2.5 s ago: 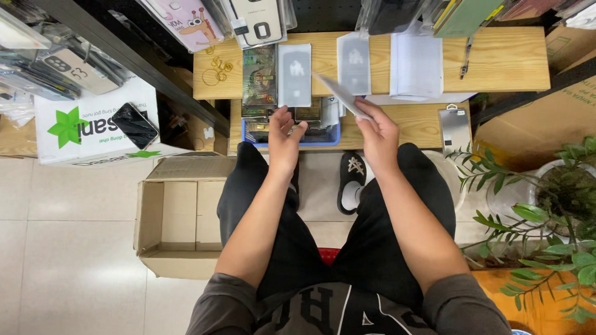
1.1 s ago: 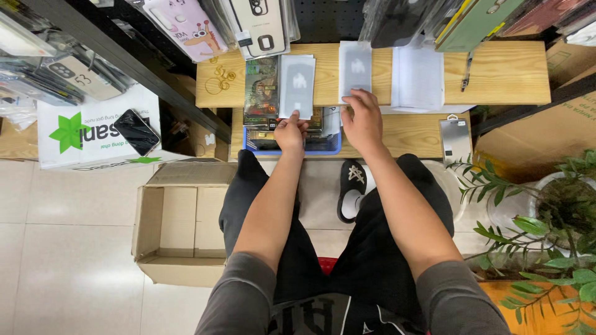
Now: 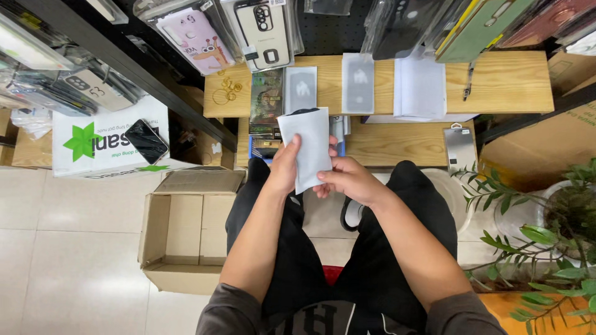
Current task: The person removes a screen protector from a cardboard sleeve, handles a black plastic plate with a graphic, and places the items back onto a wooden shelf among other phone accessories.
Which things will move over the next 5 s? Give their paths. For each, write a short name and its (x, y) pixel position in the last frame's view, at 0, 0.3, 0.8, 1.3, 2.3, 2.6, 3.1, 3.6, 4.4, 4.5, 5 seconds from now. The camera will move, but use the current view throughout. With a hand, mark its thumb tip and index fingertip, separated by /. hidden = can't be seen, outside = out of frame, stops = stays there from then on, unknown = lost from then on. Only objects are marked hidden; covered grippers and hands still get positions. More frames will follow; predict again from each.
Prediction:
white paper sleeve: (308, 149) (331, 154) (378, 198) (365, 205) (328, 204) (306, 192) (306, 195) (331, 208) stops
black screen protector with gorilla graphic: (305, 112) (328, 109) (397, 147) (382, 157) (342, 162) (318, 146) (319, 145) (351, 171) (345, 162) (348, 166) (351, 167)
left hand: (301, 134)/(330, 139) (326, 139)/(342, 145) (376, 179)/(403, 198) (355, 161)/(401, 180) (324, 146)/(348, 148) (296, 133)/(327, 130) (298, 132)/(333, 129) (337, 159)/(357, 162) (331, 142)/(357, 150) (339, 150)/(360, 158) (339, 152)/(362, 159)
right hand: (318, 175)/(314, 177) (352, 172)/(342, 165) (438, 143)/(400, 114) (425, 123)/(398, 107) (352, 176)/(343, 138) (322, 205)/(306, 173) (321, 216)/(302, 188) (365, 177)/(353, 135) (346, 191)/(329, 153) (353, 187)/(338, 146) (374, 163)/(377, 117)

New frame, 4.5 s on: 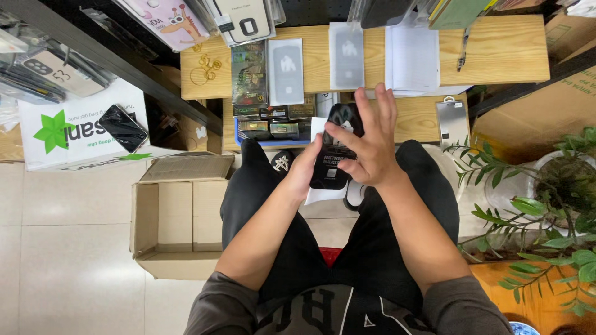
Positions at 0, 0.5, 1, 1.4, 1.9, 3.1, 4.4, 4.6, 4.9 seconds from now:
white paper sleeve: (319, 194) (320, 193) (311, 180) (297, 172) (294, 170) (299, 163) (331, 158) (330, 154) (328, 139)
black screen protector with gorilla graphic: (335, 147) (338, 148) (334, 148) (306, 128) (289, 116) (290, 114) (340, 147) (341, 145) (344, 143)
left hand: (324, 130)/(347, 138) (325, 132)/(350, 138) (324, 128)/(331, 128) (289, 112)/(310, 115) (269, 110)/(297, 94) (259, 101)/(293, 83) (357, 152)/(337, 101) (355, 155)/(333, 101) (356, 155)/(331, 98)
right hand: (339, 170)/(323, 126) (361, 143)/(364, 92) (346, 155)/(357, 99) (336, 186)/(319, 137) (330, 188)/(313, 148) (329, 181)/(317, 145) (369, 143)/(342, 112) (364, 130)/(341, 105) (354, 136)/(341, 102)

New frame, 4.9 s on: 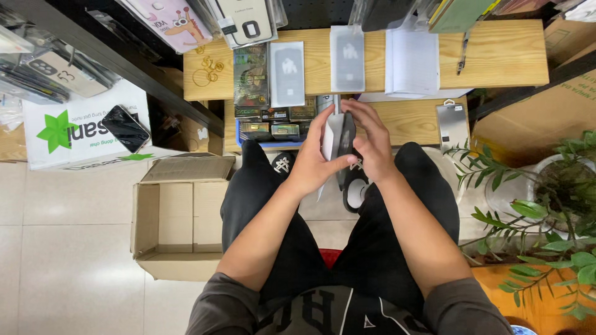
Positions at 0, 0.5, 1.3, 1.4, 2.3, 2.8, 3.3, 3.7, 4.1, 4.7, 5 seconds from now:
white paper sleeve: (330, 141) (327, 138) (320, 149) (320, 150) (319, 150) (322, 129) (318, 184) (321, 190) stops
black screen protector with gorilla graphic: (346, 145) (345, 140) (370, 140) (370, 139) (370, 141) (344, 134) (331, 141) stops
left hand: (358, 157)/(332, 101) (354, 157)/(329, 101) (312, 130)/(325, 104) (314, 130)/(328, 104) (316, 130)/(322, 115) (321, 133)/(327, 115) (316, 131)/(339, 125) (307, 128)/(343, 132) (310, 128)/(343, 132) stops
right hand: (355, 139)/(343, 106) (346, 141)/(343, 109) (413, 113)/(355, 99) (412, 111)/(353, 98) (415, 109)/(349, 118) (363, 121)/(363, 90) (368, 122)/(361, 99) (355, 138)/(351, 120) (355, 139)/(352, 120) (353, 136)/(351, 117) (354, 133)/(354, 110)

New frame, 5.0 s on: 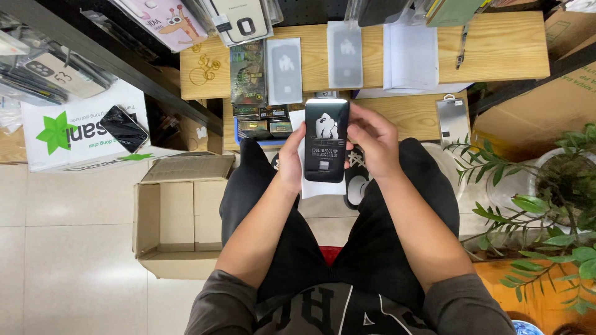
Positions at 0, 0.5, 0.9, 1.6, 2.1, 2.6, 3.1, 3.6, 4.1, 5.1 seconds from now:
white paper sleeve: (319, 188) (330, 177) (344, 163) (350, 181) (342, 162) (317, 114) (331, 119) (324, 113) (321, 112) (332, 118)
black screen protector with gorilla graphic: (326, 140) (360, 148) (412, 121) (371, 120) hidden hidden hidden hidden hidden hidden
left hand: (308, 122)/(340, 125) (340, 133)/(351, 145) (348, 160)/(344, 159) (358, 160)/(356, 164) (342, 142)/(342, 144) (294, 110)/(289, 103) (324, 125)/(301, 116) (305, 114)/(300, 108) (300, 112)/(281, 89) (324, 126)/(305, 113)
right hand: (351, 128)/(351, 105) (398, 120)/(361, 97) (459, 92)/(415, 67) (409, 96)/(382, 80) (367, 117)/(338, 129) (339, 129)/(345, 129) (332, 126)/(364, 118) (344, 118)/(357, 107) (335, 127)/(369, 81) (331, 126)/(354, 118)

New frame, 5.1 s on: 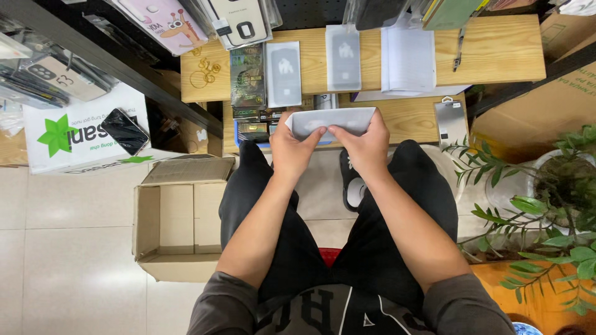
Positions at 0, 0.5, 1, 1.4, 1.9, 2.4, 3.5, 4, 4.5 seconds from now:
white paper sleeve: (331, 121) (324, 121) (322, 109) (344, 70) (343, 57) stops
white paper sleeve: (284, 74) (284, 74) (284, 74) (284, 74) (284, 74) (284, 76) (305, 117) (308, 127) (342, 168)
black screen protector with gorilla graphic: hidden hidden hidden hidden hidden hidden hidden (302, 79) (355, 124)
left hand: (323, 129)/(304, 117) (309, 121)/(302, 113) (297, 114)/(286, 104) (320, 126)/(315, 116) (319, 126)/(314, 118) (289, 102)/(290, 112) (301, 112)/(310, 106) (308, 114)/(322, 107) (346, 154)/(359, 145)
right hand: (330, 129)/(353, 121) (344, 119)/(350, 118) (346, 115)/(344, 109) (354, 92)/(348, 79) (349, 90)/(345, 72) (343, 91)/(340, 84) (311, 154)/(310, 158) (314, 152)/(312, 154) (381, 136)/(341, 102)

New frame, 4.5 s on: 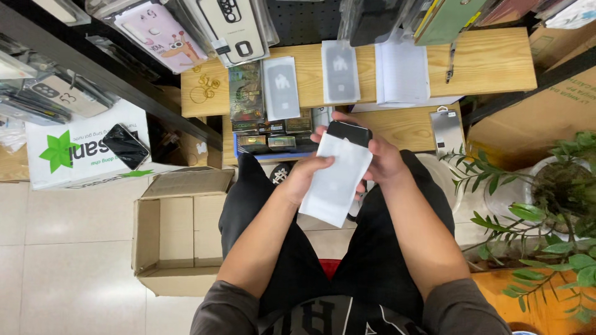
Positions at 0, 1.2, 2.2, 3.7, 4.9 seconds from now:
white paper sleeve: (336, 179) (321, 215) (310, 197) (278, 185) (306, 201)
black screen protector with gorilla graphic: (349, 135) (332, 172) (315, 154) (287, 140) (317, 160)
left hand: (341, 164)/(354, 155) (316, 132)/(355, 139) (293, 120)/(329, 124) (258, 114)/(279, 93) (297, 130)/(324, 127)
right hand: (374, 146)/(335, 114) (372, 127)/(349, 106) (319, 170)/(306, 134) (298, 217)/(276, 185) (329, 160)/(324, 117)

